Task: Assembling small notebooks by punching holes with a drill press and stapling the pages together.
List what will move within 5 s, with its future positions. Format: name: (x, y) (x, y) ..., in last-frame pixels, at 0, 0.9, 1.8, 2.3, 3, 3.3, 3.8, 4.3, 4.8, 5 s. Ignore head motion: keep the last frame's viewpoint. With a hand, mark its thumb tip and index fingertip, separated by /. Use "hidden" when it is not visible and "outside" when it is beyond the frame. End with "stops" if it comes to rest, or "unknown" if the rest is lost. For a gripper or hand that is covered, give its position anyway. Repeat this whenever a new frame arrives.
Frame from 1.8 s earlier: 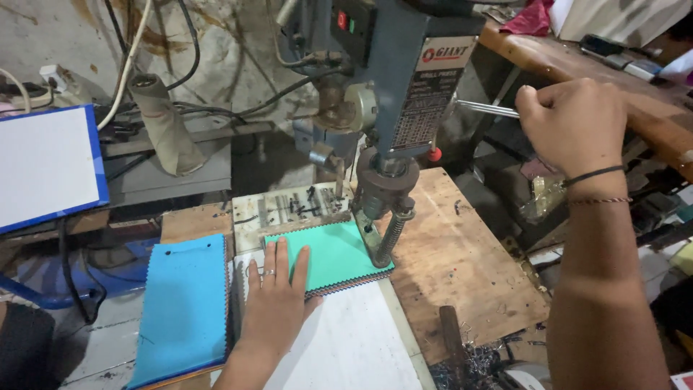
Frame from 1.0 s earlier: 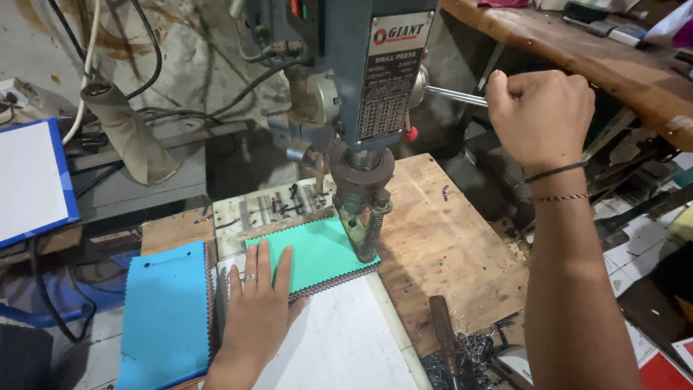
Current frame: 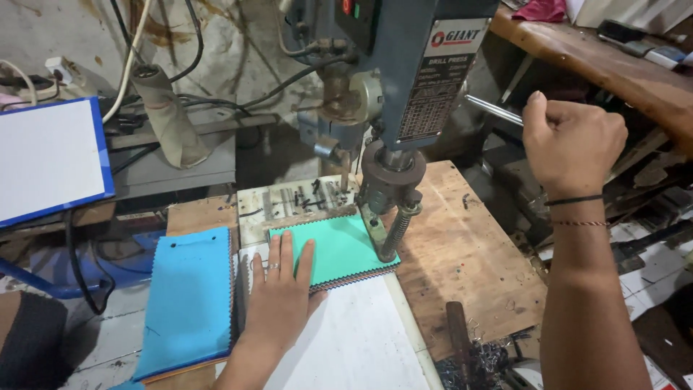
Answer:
drill press feed handle with red knobs: (495, 110) (493, 117) (497, 120) (497, 125) (493, 130) (492, 130) (491, 132) (486, 134) (481, 135) (477, 134)
right hand: (543, 95)/(553, 146) (535, 102)/(544, 156) (497, 136)/(523, 172) (502, 137)/(532, 169) (497, 141)/(529, 172) (493, 140)/(526, 173) (490, 140)/(516, 175) (484, 143)/(508, 179) (473, 147)/(499, 176) (468, 149)/(487, 177)

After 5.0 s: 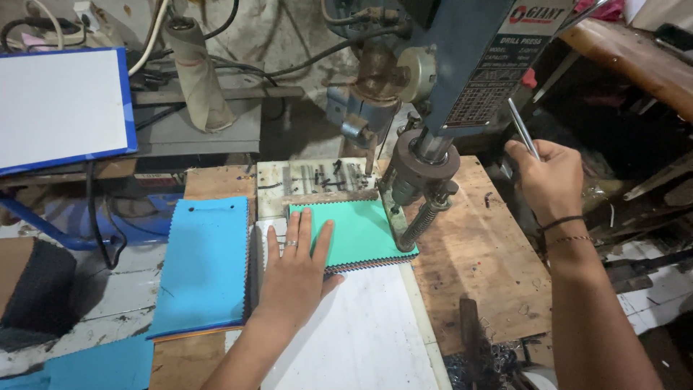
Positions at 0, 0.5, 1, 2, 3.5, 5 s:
drill press feed handle with red knobs: (523, 128) (518, 129) (514, 129) (511, 133) (501, 138) (528, 61)
right hand: (509, 143)/(527, 174) (506, 144)/(520, 173) (505, 145)/(513, 171) (499, 144)/(509, 168) (484, 128)/(497, 156) (542, 57)/(539, 88)

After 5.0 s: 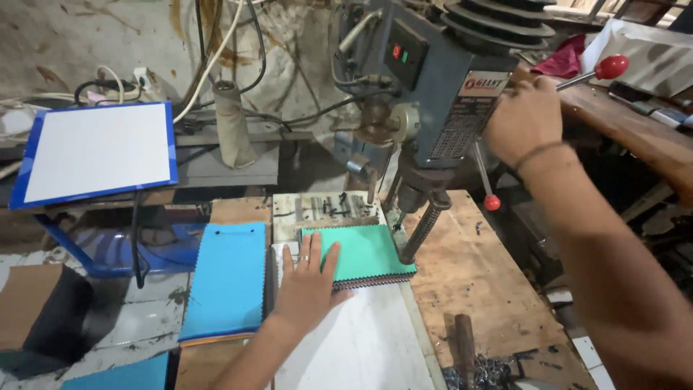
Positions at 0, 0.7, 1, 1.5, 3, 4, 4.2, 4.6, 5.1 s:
fabric swatch stack with green and blue faces: (356, 255) (359, 257) (364, 262) (374, 285) outside outside outside outside outside
drill press feed handle with red knobs: (493, 114) (483, 130) stops
screwdriver with brown handle: (466, 350) (466, 350) (466, 350) (466, 350) (520, 340) (480, 327) (456, 337) (533, 326) outside
left hand: (353, 295)/(337, 243) (336, 236)/(299, 234) (346, 243)/(301, 244) (342, 266)/(308, 274) (422, 352)/(382, 329) (419, 335)/(409, 314) (417, 335)/(409, 312) (416, 337)/(408, 314) (410, 348)/(408, 319)
right hand: (502, 111)/(504, 133) (408, 256)/(406, 247) (411, 255)/(410, 248) (423, 283)/(420, 279) (534, 337)/(528, 302) (486, 340)/(484, 304) (452, 357)/(449, 321) (522, 318)/(522, 272) (419, 351)/(412, 343)

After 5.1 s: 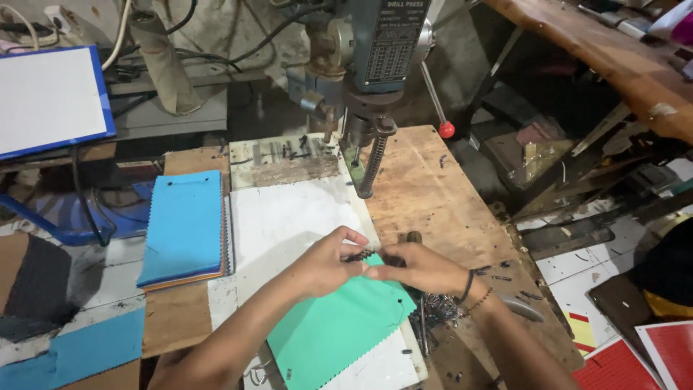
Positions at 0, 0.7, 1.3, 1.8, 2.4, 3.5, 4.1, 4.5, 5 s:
fabric swatch stack with green and blue faces: (338, 323) (341, 312) (310, 284) (324, 303) (335, 295) (337, 296) (332, 292) (336, 299) (344, 319)
black binder clip: (263, 372) hidden hidden (466, 368) (466, 368) (466, 368) (466, 368) hidden hidden
left hand: (362, 270)/(362, 245) (333, 325)/(321, 299) (285, 334)/(291, 334) (304, 383)/(291, 328) (309, 314)/(310, 281) (337, 299)/(315, 262) (314, 316)/(319, 334) (308, 323)/(285, 322) (283, 375)/(281, 352)
right hand: (368, 271)/(367, 267) (373, 263)/(373, 247) (373, 234)/(364, 231) (369, 258)/(370, 242) (374, 375)/outside (466, 374)/outside (345, 299)/(377, 328) (346, 303)/(375, 337) (381, 333)/(380, 315)

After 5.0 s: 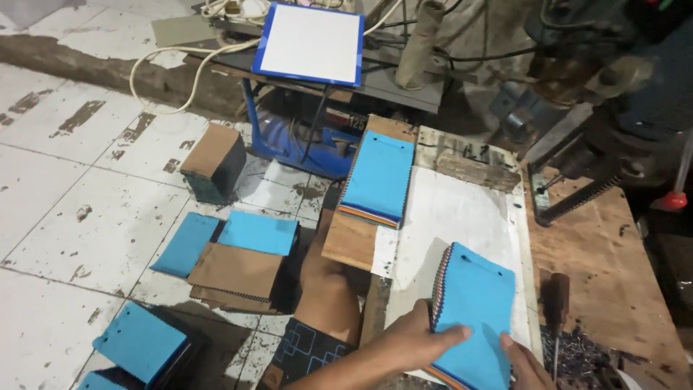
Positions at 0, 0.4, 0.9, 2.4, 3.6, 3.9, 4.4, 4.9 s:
fabric swatch stack with green and blue faces: (473, 317) (459, 292) (395, 157) (384, 165) (363, 167) stops
fabric swatch stack with tan top: (236, 272) (236, 272) (236, 272) (236, 272) (240, 274) (232, 272) (240, 272) (310, 271)
left hand: (468, 324)/(437, 309) (443, 277)/(418, 291) (381, 143)/(368, 148) (365, 156)/(359, 167) (208, 276)/(194, 274) (211, 273)/(205, 267) (246, 276)/(243, 263) (303, 311)/(302, 292)
right hand: (507, 348)/(506, 334) (478, 302)/(494, 311) (405, 160)/(428, 163) (391, 173)/(416, 168) (237, 265)/(225, 255) (220, 258)/(204, 249) (230, 256)/(225, 255) (297, 205)/(299, 199)

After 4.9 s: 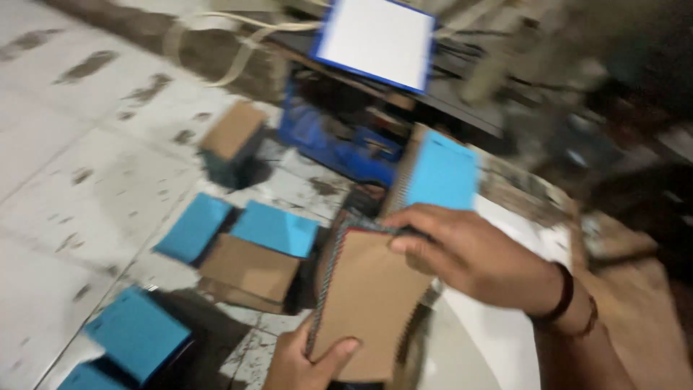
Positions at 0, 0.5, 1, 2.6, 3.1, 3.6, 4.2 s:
fabric swatch stack with tan top: (368, 301) (517, 361) (582, 370) (540, 355) (531, 353) (531, 353) (539, 354)
left hand: (351, 342)/(345, 315) outside/(490, 381) outside/(512, 373) outside outside/(535, 384) outside outside/(507, 369)
right hand: (399, 245)/(383, 228) (514, 291)/(499, 295) outside outside outside outside outside

